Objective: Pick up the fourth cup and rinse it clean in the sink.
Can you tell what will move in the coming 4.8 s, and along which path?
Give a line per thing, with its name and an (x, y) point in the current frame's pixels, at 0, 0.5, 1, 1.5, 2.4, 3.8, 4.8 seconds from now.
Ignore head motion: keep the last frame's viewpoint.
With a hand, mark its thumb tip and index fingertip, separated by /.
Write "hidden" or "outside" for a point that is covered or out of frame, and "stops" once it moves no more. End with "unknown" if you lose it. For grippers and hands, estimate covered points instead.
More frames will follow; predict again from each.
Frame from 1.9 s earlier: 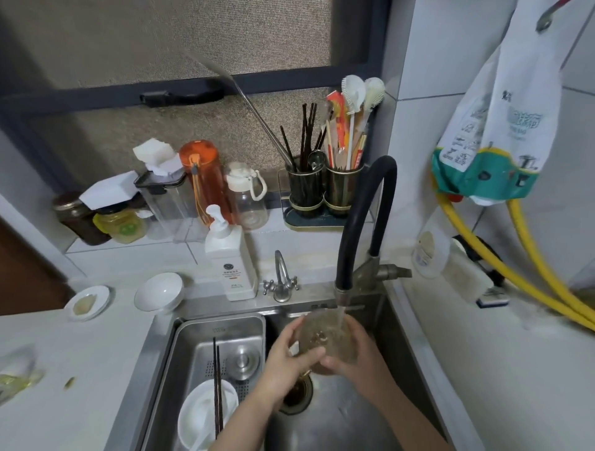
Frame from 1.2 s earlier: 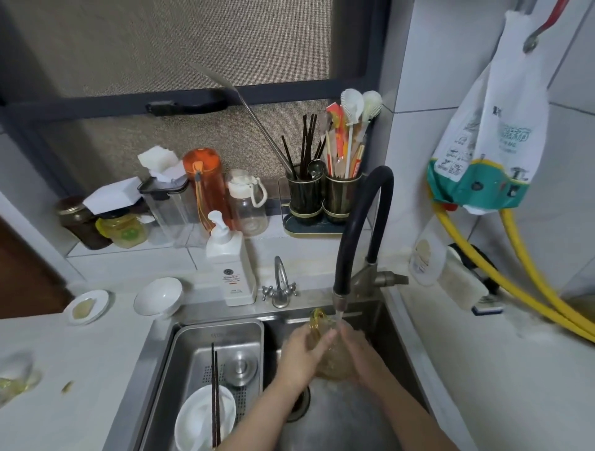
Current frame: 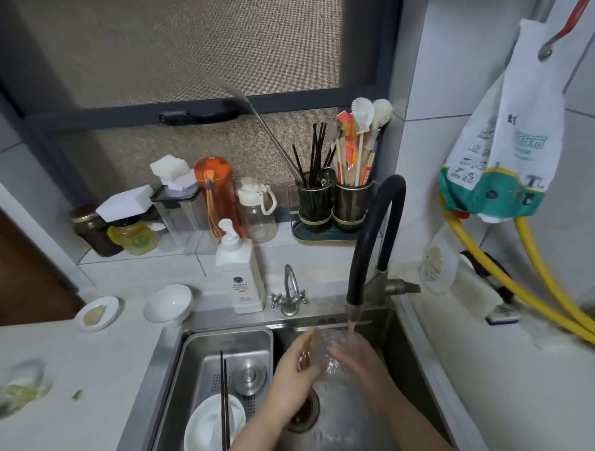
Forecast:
clear glass cup with gold handle: (330, 353) (343, 347) (338, 349) (354, 349) (344, 354) (340, 344) (343, 352)
left hand: (320, 365)/(317, 330) (344, 367)/(326, 325) (337, 370)/(325, 316) (346, 378)/(337, 329) (340, 349)/(325, 323) (353, 377)/(342, 309) (335, 315)/(341, 315)
right hand: (328, 351)/(326, 337) (332, 371)/(351, 323) (340, 375)/(344, 329) (351, 375)/(356, 328) (346, 345)/(346, 328) (334, 345)/(325, 354) (328, 339)/(317, 337)

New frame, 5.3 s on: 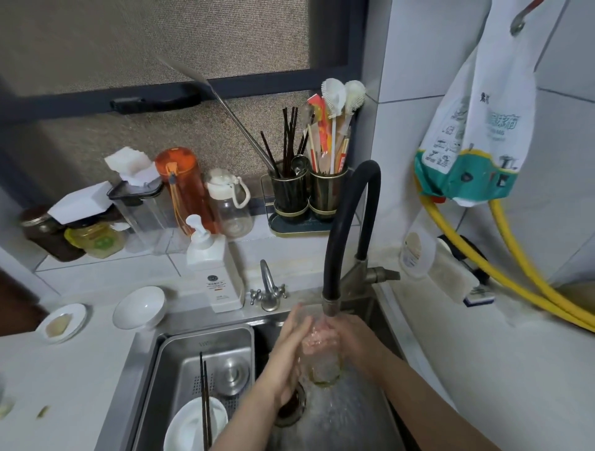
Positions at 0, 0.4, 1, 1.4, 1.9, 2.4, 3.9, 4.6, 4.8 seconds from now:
clear glass cup with gold handle: (321, 342) (316, 332) (323, 354) (333, 347) (322, 341) (328, 352) (343, 331) (337, 338) (332, 352)
left hand: (317, 316)/(310, 302) (315, 315)/(300, 291) (335, 327)/(326, 323) (344, 352)/(331, 318) (329, 346)/(316, 313) (349, 386)/(320, 321) (369, 357)/(340, 305) (358, 369)/(331, 313) (348, 375)/(326, 326)
right hand: (313, 315)/(305, 323) (313, 314)/(300, 320) (317, 326)/(303, 333) (337, 316)/(317, 327) (325, 319)/(309, 324) (324, 320)/(311, 334) (371, 288)/(380, 273) (365, 303)/(361, 295) (365, 328)/(355, 325)

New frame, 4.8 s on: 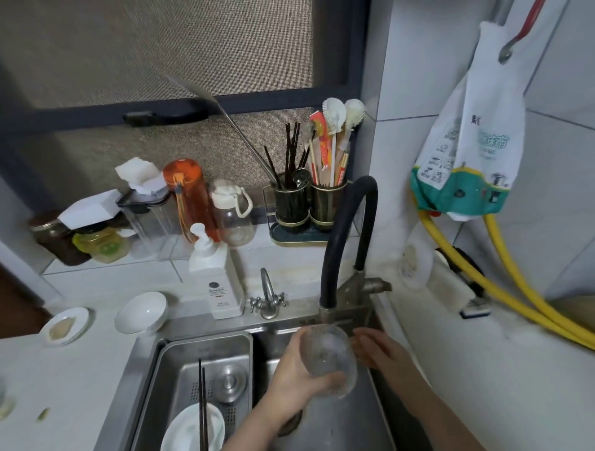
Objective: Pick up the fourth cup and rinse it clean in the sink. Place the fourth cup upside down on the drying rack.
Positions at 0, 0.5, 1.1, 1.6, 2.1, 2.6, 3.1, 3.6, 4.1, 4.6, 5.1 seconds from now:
clear glass cup with gold handle: (328, 360) (312, 379) (310, 379) (317, 375) (322, 400) (279, 414) outside outside outside outside outside
left hand: (343, 383)/(323, 335) (313, 387)/(294, 349) (306, 400)/(292, 353) (299, 406)/(289, 369) (310, 435)/(300, 405) outside/(235, 424) outside outside outside outside outside
right hand: (361, 338)/(352, 334) (340, 378)/(333, 372) (292, 415)/(302, 378) (311, 402)/(322, 376) (329, 428)/(324, 410) outside/(284, 415) outside outside outside outside outside

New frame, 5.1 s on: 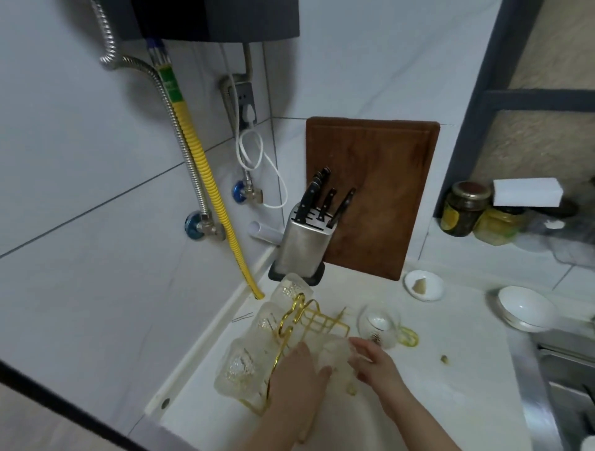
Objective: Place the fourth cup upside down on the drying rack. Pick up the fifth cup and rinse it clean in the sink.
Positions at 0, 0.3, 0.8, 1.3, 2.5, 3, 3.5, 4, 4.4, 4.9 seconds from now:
clear glass cup with gold handle: (335, 361) (327, 365) (320, 352) (320, 352) hidden hidden hidden hidden hidden hidden
clear glass cup with gold handle: (378, 325) (378, 325) (381, 323) (386, 329) outside outside outside outside outside outside
left hand: (329, 360)/(308, 348) (341, 342)/(338, 319) (388, 332)/(368, 298) (387, 340)/(375, 306) outside outside outside outside outside outside
right hand: (351, 359)/(347, 342) (367, 352)/(360, 339) (413, 338)/(416, 320) (419, 347)/(415, 343) outside outside outside outside outside outside

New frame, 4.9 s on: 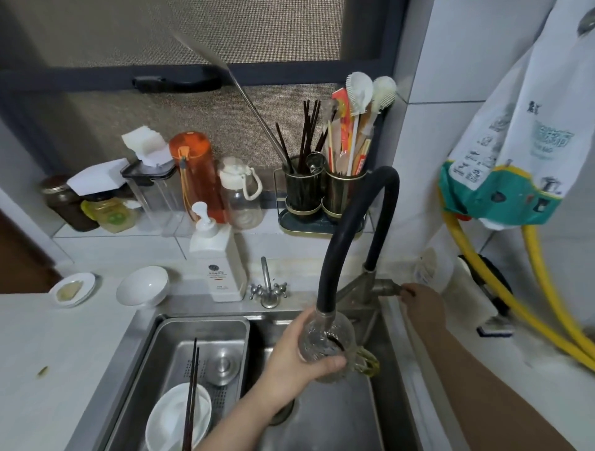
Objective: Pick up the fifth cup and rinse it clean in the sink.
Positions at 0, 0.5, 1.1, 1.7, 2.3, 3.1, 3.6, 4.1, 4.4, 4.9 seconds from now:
clear glass cup with gold handle: (327, 344) (327, 346) (313, 354) (317, 373) (317, 369) (326, 368) (315, 373) (322, 363) (307, 363) (304, 348)
left hand: (344, 363)/(324, 311) (347, 366)/(323, 315) (326, 372)/(308, 322) (316, 385)/(307, 343) (303, 359)/(316, 339) (310, 370)/(313, 339) (308, 372)/(301, 344) (323, 370)/(319, 330) (307, 344)/(304, 321) (298, 340)/(294, 309)
right hand: (406, 291)/(402, 290) (411, 293)/(404, 289) (340, 378)/(342, 338) (337, 382)/(338, 352) (311, 385)/(321, 340) (312, 370)/(326, 338) (313, 366)/(315, 348) (335, 347)/(331, 339) (306, 358)/(302, 333) (305, 344)/(304, 326)

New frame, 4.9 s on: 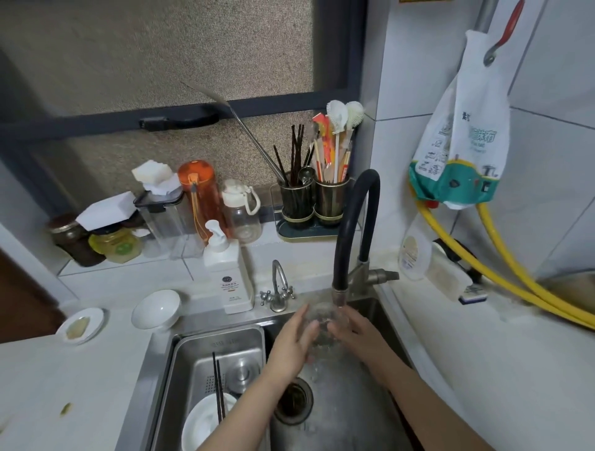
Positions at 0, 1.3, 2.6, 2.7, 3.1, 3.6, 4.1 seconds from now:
left hand: (319, 322)/(309, 299) (336, 317)/(319, 310) (317, 298)/(314, 308) (322, 296)/(317, 304) (330, 316)/(312, 294) (328, 310)/(329, 294) (340, 353)/(333, 298)
right hand: (326, 323)/(322, 309) (338, 311)/(333, 302) (322, 335)/(314, 313) (319, 343)/(311, 320) (328, 325)/(315, 321) (331, 315)/(321, 321) (321, 329)/(316, 342)

